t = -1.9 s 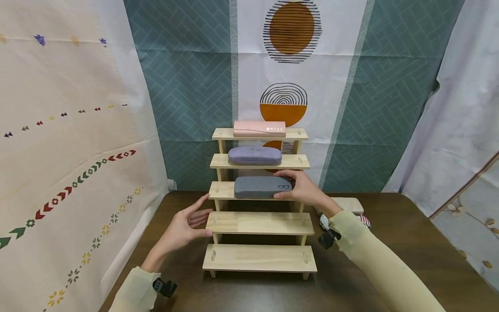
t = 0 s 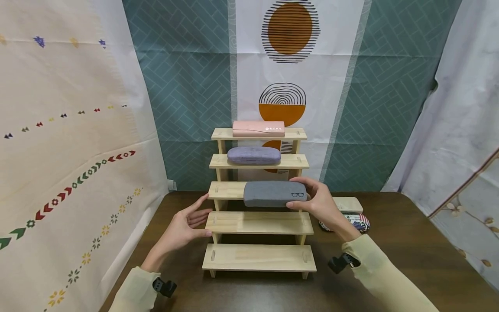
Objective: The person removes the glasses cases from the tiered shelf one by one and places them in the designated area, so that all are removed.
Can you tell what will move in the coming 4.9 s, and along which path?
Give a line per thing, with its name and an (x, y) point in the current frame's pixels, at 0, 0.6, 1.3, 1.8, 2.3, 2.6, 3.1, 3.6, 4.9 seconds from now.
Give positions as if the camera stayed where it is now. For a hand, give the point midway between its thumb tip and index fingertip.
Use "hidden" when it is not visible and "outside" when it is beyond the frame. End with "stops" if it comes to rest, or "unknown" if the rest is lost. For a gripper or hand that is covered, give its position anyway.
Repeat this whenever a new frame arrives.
gray glasses case: (275, 193) (296, 202) (325, 213) (348, 221) (360, 228) (360, 234) (361, 240) (359, 240) (357, 239)
right hand: (287, 192) (309, 200) (339, 212) (362, 221) (372, 228) (372, 233) (372, 237) (370, 236) (366, 238)

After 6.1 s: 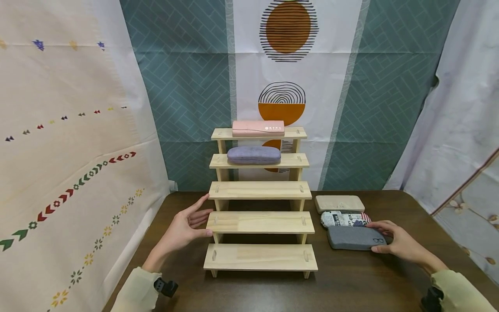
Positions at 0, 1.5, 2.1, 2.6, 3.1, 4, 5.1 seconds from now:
gray glasses case: (356, 237) (355, 237) (339, 235) stops
right hand: (367, 238) (370, 236) (363, 230) (337, 222) (310, 206) (275, 159) (262, 155)

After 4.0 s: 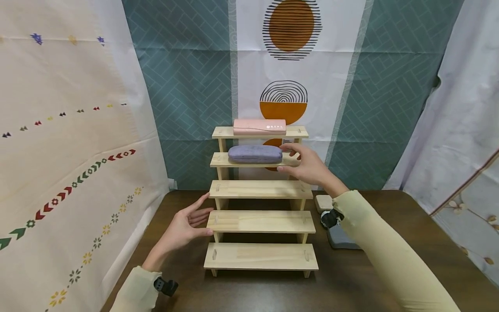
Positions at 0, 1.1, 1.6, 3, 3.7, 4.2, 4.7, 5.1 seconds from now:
purple glasses case: (255, 154) (255, 154) (260, 155) (265, 156) (270, 159) (279, 167) (289, 175) (299, 182)
right hand: (277, 158) (263, 154) (268, 155) (273, 153) (280, 157) (289, 166) (301, 173) (310, 181)

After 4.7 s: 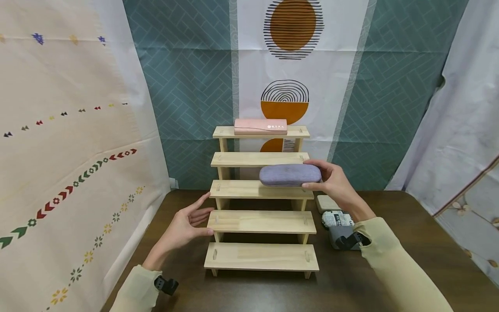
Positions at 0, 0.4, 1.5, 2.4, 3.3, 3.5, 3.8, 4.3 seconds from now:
purple glasses case: (290, 175) (300, 182) (338, 204) (368, 236) (372, 260) stops
right hand: (302, 174) (311, 182) (351, 204) (382, 235) (385, 256) (384, 257) (381, 257) (378, 261)

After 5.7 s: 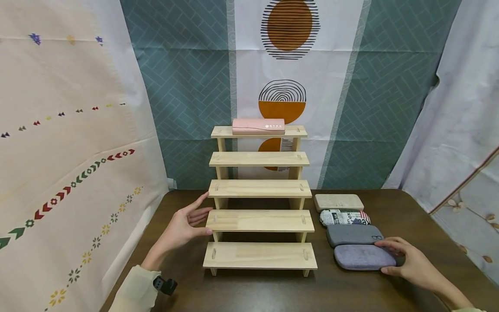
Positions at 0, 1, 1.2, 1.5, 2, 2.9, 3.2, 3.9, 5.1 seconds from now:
right hand: (376, 258) (347, 208) (333, 192) (314, 173) (292, 144) (275, 126) (274, 126) (280, 130) (280, 128)

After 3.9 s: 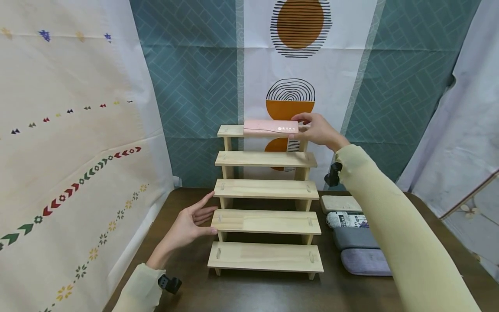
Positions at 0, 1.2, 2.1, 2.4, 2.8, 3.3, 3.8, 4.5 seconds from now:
pink glasses case: (271, 128) (273, 128) (277, 140) (281, 149) (287, 159) (295, 180) (309, 194) (340, 212)
right hand: (288, 129) (288, 128) (295, 140) (299, 148) (305, 160) (314, 179) (329, 195) (359, 213)

